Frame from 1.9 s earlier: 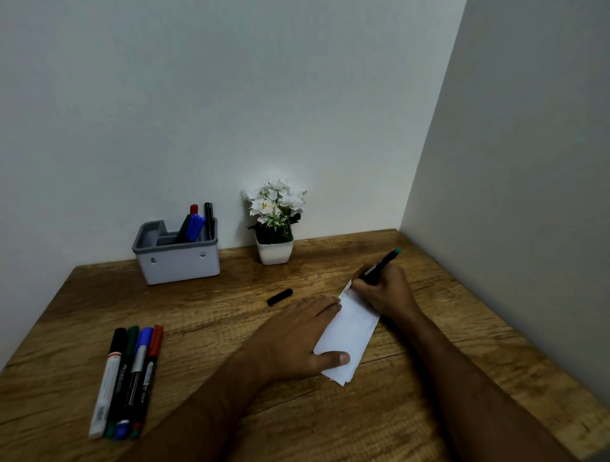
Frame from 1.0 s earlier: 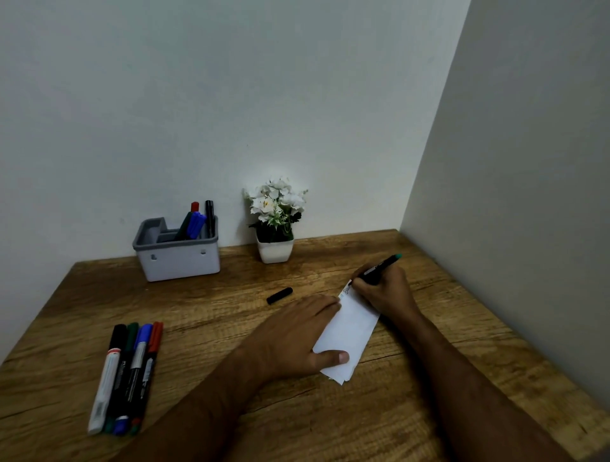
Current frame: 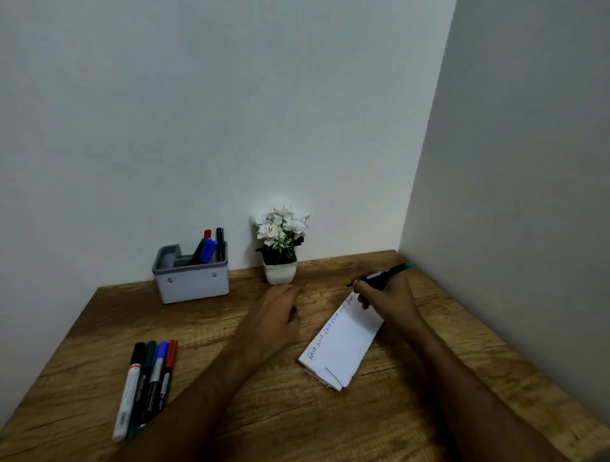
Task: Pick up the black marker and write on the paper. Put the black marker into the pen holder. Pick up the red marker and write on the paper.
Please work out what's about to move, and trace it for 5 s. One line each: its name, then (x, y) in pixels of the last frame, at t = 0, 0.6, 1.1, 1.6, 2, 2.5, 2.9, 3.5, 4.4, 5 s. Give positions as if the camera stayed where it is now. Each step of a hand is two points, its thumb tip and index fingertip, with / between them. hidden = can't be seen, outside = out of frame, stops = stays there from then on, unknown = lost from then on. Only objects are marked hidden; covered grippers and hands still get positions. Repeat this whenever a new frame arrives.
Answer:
black marker: (381, 275) (381, 280) (346, 298) (320, 302) (311, 299) (274, 300) (184, 269) (142, 239) (151, 256) (151, 256)
black marker cap: hidden hidden (280, 297) (288, 299) (280, 295) (247, 293) hidden hidden hidden hidden
left hand: (302, 307)/(302, 283) (280, 311)/(293, 306) (276, 290)/(275, 286) (287, 296)/(288, 294) (277, 295)/(276, 291) (242, 291)/(242, 284) (170, 240)/(163, 234) (145, 215)/(142, 206) (148, 264)/(126, 246) (190, 350)/(179, 330)
right hand: (359, 284)/(355, 286) (356, 287)/(354, 290) (319, 294)/(313, 292) (294, 300)/(301, 296) (297, 296)/(294, 295) (257, 300)/(258, 294) (242, 311)/(233, 293) (199, 303)/(189, 286) (209, 315)/(199, 301) (213, 328)/(205, 314)

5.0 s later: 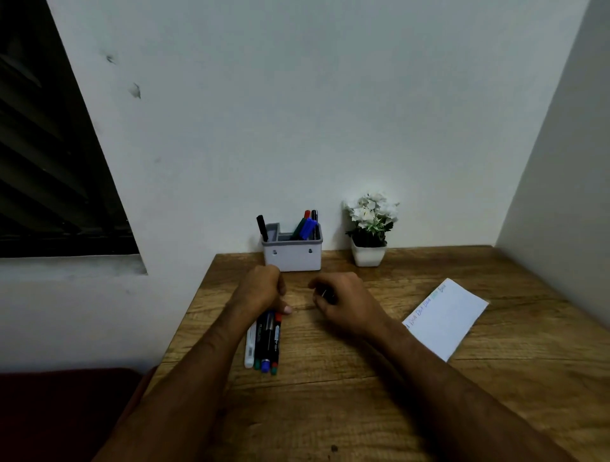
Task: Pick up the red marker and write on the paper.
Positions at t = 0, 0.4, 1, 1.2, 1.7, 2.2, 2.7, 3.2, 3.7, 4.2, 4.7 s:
red marker: (275, 343) (286, 330) (366, 286) (389, 283) (417, 284) (443, 285) (446, 298) (465, 290) (472, 302) (459, 311) (459, 310)
red marker cap: hidden hidden hidden hidden (383, 271) (365, 277) (363, 284) (362, 290) stops
left hand: (294, 311)/(283, 293) (305, 299)/(303, 291) (349, 263)/(348, 263) (367, 268)/(368, 267) (375, 276)/(381, 268) (368, 266)/(367, 263) (371, 279)/(364, 265) (410, 324)/(408, 297) (408, 331)/(413, 299) (414, 339)/(415, 299) (414, 339)/(420, 300)
right hand: (315, 294)/(308, 281) (323, 293)/(314, 280) (352, 295)/(347, 275) (367, 284)/(369, 279) (392, 284)/(391, 284) (409, 282)/(413, 287) (416, 296)/(409, 284) (430, 288)/(426, 286) (429, 309)/(424, 306) (423, 327)/(417, 323) (422, 329)/(418, 330)

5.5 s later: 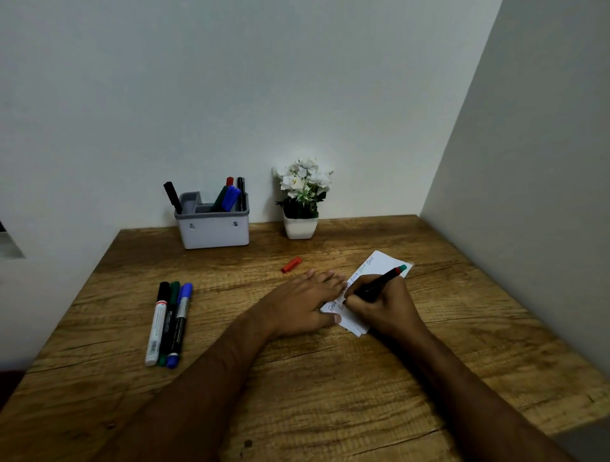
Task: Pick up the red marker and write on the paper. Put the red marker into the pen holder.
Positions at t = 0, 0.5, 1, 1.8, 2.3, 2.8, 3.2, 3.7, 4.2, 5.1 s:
red marker: (376, 284) (378, 281) (380, 281) (392, 276) (392, 260) (384, 256) (375, 257) (347, 267) (336, 265) (206, 202)
red marker cap: (291, 264) (291, 264) (291, 264) (291, 264) (292, 259) (293, 254) (294, 249) (308, 257) (308, 253) hidden
left hand: (341, 313)/(348, 274) (340, 313)/(348, 275) (341, 313)/(347, 275) (342, 308)/(347, 273) (307, 265)/(310, 246) (288, 271)/(298, 268) (290, 236)/(290, 234) (309, 259)/(309, 251) (304, 251)/(301, 245) (195, 172)/(190, 157)
right hand: (350, 299)/(346, 300) (350, 299)/(345, 299) (350, 298)/(346, 296) (362, 283)/(355, 285) (364, 264)/(357, 263) (357, 260)/(351, 258) (343, 255)/(342, 250) (330, 259)/(321, 250) (330, 259)/(321, 259) (259, 256)/(252, 241)

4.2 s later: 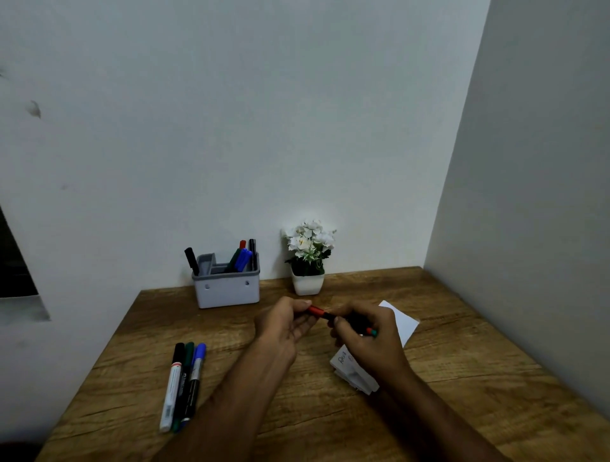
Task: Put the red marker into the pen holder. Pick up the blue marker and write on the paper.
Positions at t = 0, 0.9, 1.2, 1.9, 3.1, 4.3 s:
red marker: (343, 322) (221, 266) (213, 242) (228, 259) stops
blue marker: (193, 383) (193, 383) (193, 383) (193, 383) (204, 393) (307, 330)
left hand: (312, 309)/(309, 303) (214, 241)/(210, 228) (214, 217)/(210, 205) (217, 236)/(214, 223) (208, 337)/(209, 319) (281, 313)/(292, 308)
right hand: (336, 317)/(328, 317) (269, 315)/(263, 300) (261, 310)/(254, 297) (262, 314)/(253, 303) (277, 333)/(270, 321) (291, 323)/(296, 327)

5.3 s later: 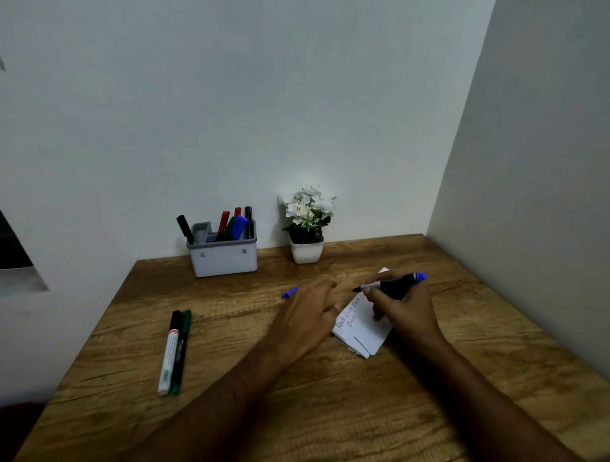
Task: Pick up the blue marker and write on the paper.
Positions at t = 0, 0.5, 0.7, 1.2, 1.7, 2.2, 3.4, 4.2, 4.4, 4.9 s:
blue marker: (392, 283) (390, 297) (387, 298) (386, 300) (387, 298) (389, 295) (393, 293) (395, 290) (394, 284) (388, 279)
left hand: (339, 299)/(337, 275) (353, 334)/(351, 293) (359, 340)/(351, 295) (361, 344)/(351, 296) (361, 344)/(350, 297) (361, 344)/(350, 296) (361, 345)/(350, 298) (351, 313)/(342, 280) (320, 294)/(317, 267) (296, 297)/(301, 294)
right hand: (367, 288)/(367, 287) (368, 307)/(363, 304) (367, 310)/(361, 308) (364, 314)/(360, 314) (366, 313)/(362, 313) (367, 310)/(365, 310) (371, 304)/(369, 307) (373, 298)/(369, 302) (370, 289)/(366, 293) (363, 281)/(365, 280)

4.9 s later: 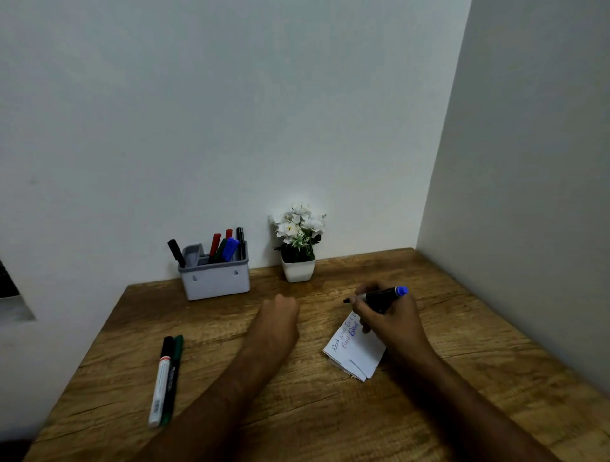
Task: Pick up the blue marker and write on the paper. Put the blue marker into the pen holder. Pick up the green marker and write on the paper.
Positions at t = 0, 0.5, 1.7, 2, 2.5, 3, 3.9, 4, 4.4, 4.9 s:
blue marker: (377, 296) (348, 305) (280, 283) (209, 261) (170, 225) (186, 248) (189, 254) stops
blue marker cap: (290, 305) (296, 299) (241, 271) hidden hidden hidden hidden hidden hidden hidden
left hand: (288, 317)/(294, 314) (300, 293)/(299, 293) (257, 271)/(251, 266) (206, 238)/(189, 224) (168, 208)/(160, 191) (193, 244)/(187, 230) (170, 274)/(157, 267) (177, 298)/(171, 301) (200, 338)/(181, 328) (206, 318)/(205, 312)
right hand: (353, 299)/(356, 298) (327, 299)/(322, 294) (264, 282)/(272, 276) (251, 312)/(247, 289) (231, 306)/(221, 287) (233, 311)/(223, 293) (227, 326)/(220, 311) (230, 330)/(221, 317) (238, 339)/(230, 322) (248, 334)/(242, 319)

